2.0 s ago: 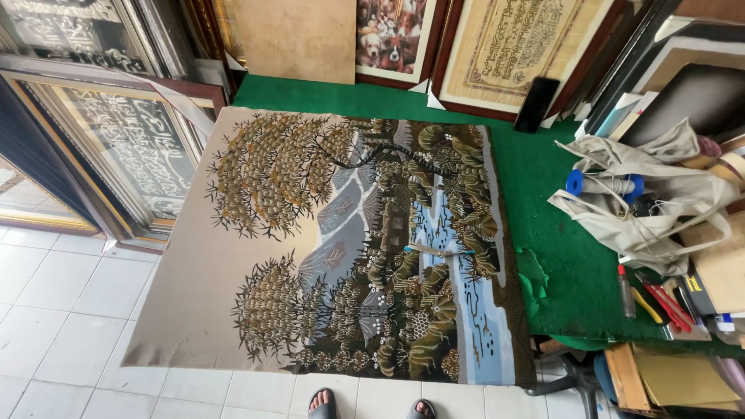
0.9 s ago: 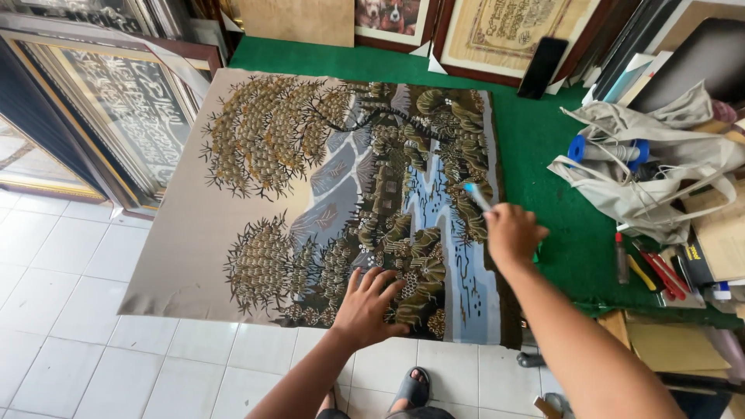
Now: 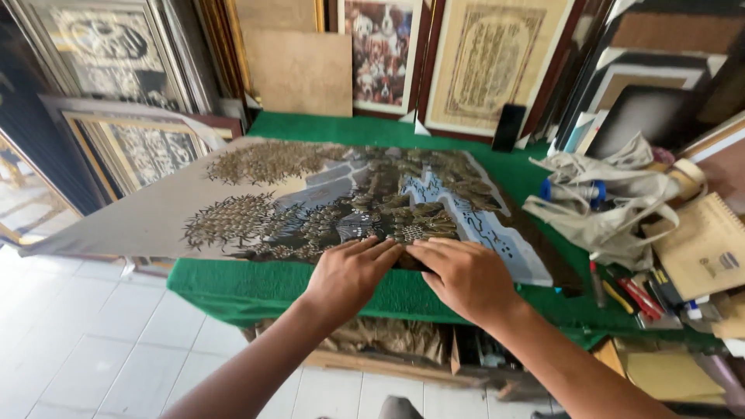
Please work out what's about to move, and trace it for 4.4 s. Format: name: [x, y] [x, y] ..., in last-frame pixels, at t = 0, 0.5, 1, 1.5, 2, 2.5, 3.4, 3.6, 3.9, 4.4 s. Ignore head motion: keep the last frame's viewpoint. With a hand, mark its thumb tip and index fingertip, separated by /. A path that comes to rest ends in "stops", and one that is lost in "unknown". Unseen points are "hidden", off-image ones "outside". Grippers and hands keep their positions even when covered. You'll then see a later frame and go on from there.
landscape batik painting on plywood board: [343, 192] [338, 130] [325, 107] [327, 96] [331, 84] [333, 78] [322, 72] [323, 73] [322, 72] [313, 69]
left hand: [379, 262]/[402, 252] [376, 103]/[368, 97] [379, 53]/[378, 25] [357, 9]/outside outside outside outside outside outside outside
right hand: [429, 275]/[413, 254] [435, 99]/[424, 86] [401, 23]/[397, 23] outside outside outside outside outside outside outside

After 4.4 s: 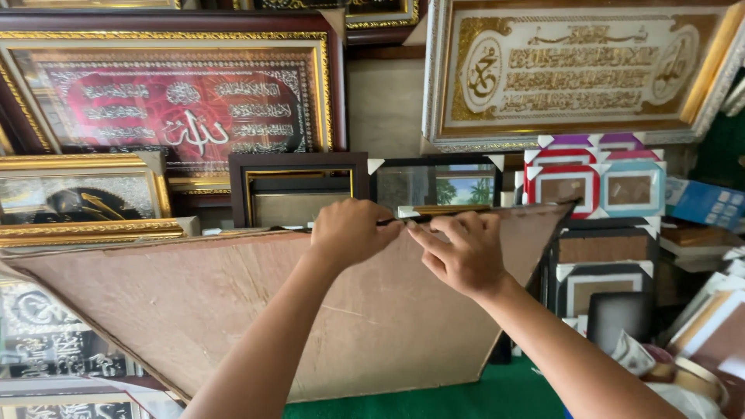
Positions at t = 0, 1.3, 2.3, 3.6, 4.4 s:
landscape batik painting on plywood board: [320, 320] [352, 313] [279, 315] [278, 321] [277, 323]
metal stapler with blue tip: hidden [506, 339] [426, 246] [439, 241] [383, 240]
left hand: [401, 228]/[388, 221] [411, 220]/[403, 220] [399, 235]/[392, 243] [381, 242]/[379, 227] [356, 236]/[360, 223]
right hand: [428, 240]/[412, 228] [503, 344]/[497, 348] [415, 254]/[421, 260] [416, 246]/[423, 223] [373, 229]/[368, 227]

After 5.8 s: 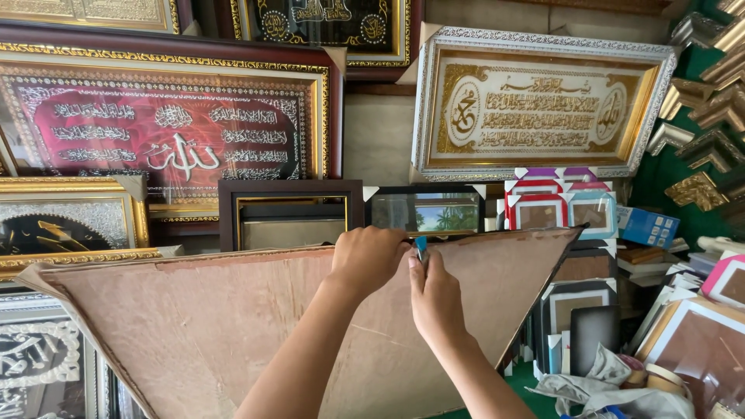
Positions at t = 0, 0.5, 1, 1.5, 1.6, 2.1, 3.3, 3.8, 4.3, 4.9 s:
landscape batik painting on plywood board: [320, 349] [310, 346] [301, 351] [316, 353] [325, 353] [364, 352] [417, 361] [435, 356] [443, 344] [444, 339]
metal stapler with blue tip: [421, 254] [418, 254] [413, 250] [469, 262] [467, 263] [516, 257] [587, 270] [568, 257] [572, 265] [567, 266]
left hand: [403, 249]/[403, 246] [400, 250]/[401, 245] [397, 248]/[398, 244] [410, 251]/[407, 245] [417, 249]/[408, 245] [420, 256]/[418, 248] [514, 283]/[504, 266] [516, 266]/[521, 259] [529, 254]/[535, 255] [529, 250]/[528, 242]
right hand: [413, 261]/[417, 265] [407, 262]/[415, 266] [405, 261]/[415, 269] [451, 265]/[458, 273] [451, 266]/[454, 259] [507, 261]/[504, 236] [567, 264]/[561, 261] [557, 255]/[549, 256] [558, 248]/[554, 249] [548, 245]/[547, 250]

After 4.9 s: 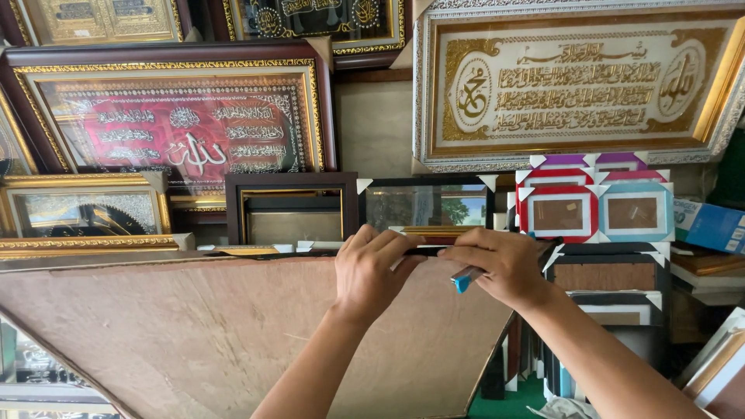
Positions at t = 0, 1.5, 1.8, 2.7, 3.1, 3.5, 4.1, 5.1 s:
landscape batik painting on plywood board: [291, 347] [293, 321] [291, 323] [282, 320] [268, 331] [256, 326] [236, 329] [226, 332]
metal stapler with blue tip: [468, 278] [440, 222] [442, 222] [443, 250] [438, 254] [448, 235] [428, 241] [423, 239]
left hand: [422, 256]/[416, 248] [404, 226]/[392, 227] [404, 229]/[393, 229] [410, 225]/[403, 231] [407, 235]/[401, 228] [407, 239]/[401, 230] [404, 243]/[400, 235] [396, 240]/[396, 239]
right hand: [449, 252]/[446, 257] [434, 217]/[423, 208] [442, 217]/[425, 212] [439, 231]/[435, 238] [433, 237]/[432, 238] [440, 244]/[446, 241] [423, 252]/[429, 249] [414, 262]/[427, 256]

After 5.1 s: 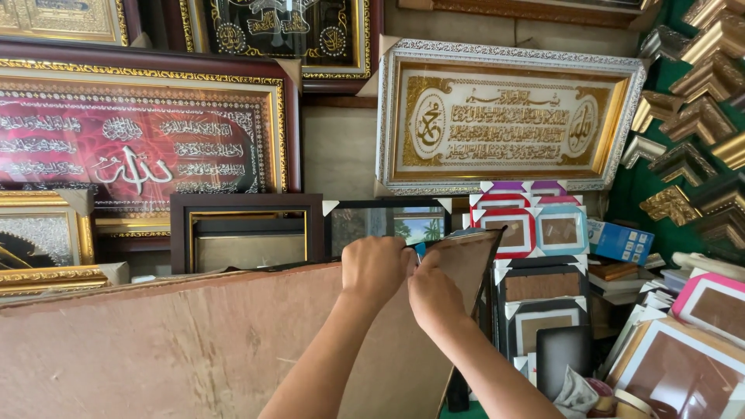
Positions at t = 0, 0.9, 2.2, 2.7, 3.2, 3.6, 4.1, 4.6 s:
landscape batik painting on plywood board: [227, 363] [299, 364] [315, 354] [287, 358] [282, 360] [277, 356] [280, 363] [305, 396]
metal stapler with blue tip: [419, 254] [486, 237] [492, 262] [468, 254] [461, 251] [475, 252] [520, 248] [547, 277]
left hand: [403, 255]/[400, 254] [453, 264]/[442, 256] [454, 250]/[444, 247] [453, 249]/[442, 249] [453, 249]/[444, 252] [454, 249]/[444, 252] [466, 266]/[451, 255] [456, 289]/[453, 267]
right hand: [413, 275]/[423, 270] [476, 246]/[483, 253] [471, 261]/[476, 255] [462, 262]/[464, 254] [457, 267]/[466, 261] [470, 271]/[474, 271] [514, 257]/[507, 241] [517, 284]/[530, 284]

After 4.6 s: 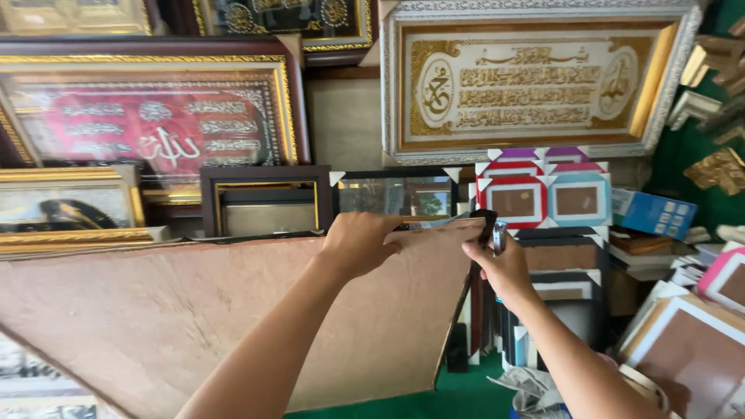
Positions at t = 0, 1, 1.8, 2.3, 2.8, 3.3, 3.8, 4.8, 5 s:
landscape batik painting on plywood board: [250, 332] outside outside outside outside outside outside outside outside
metal stapler with blue tip: [498, 242] outside outside outside outside outside outside outside outside
right hand: [467, 248]/[484, 249] outside outside outside outside outside outside outside outside

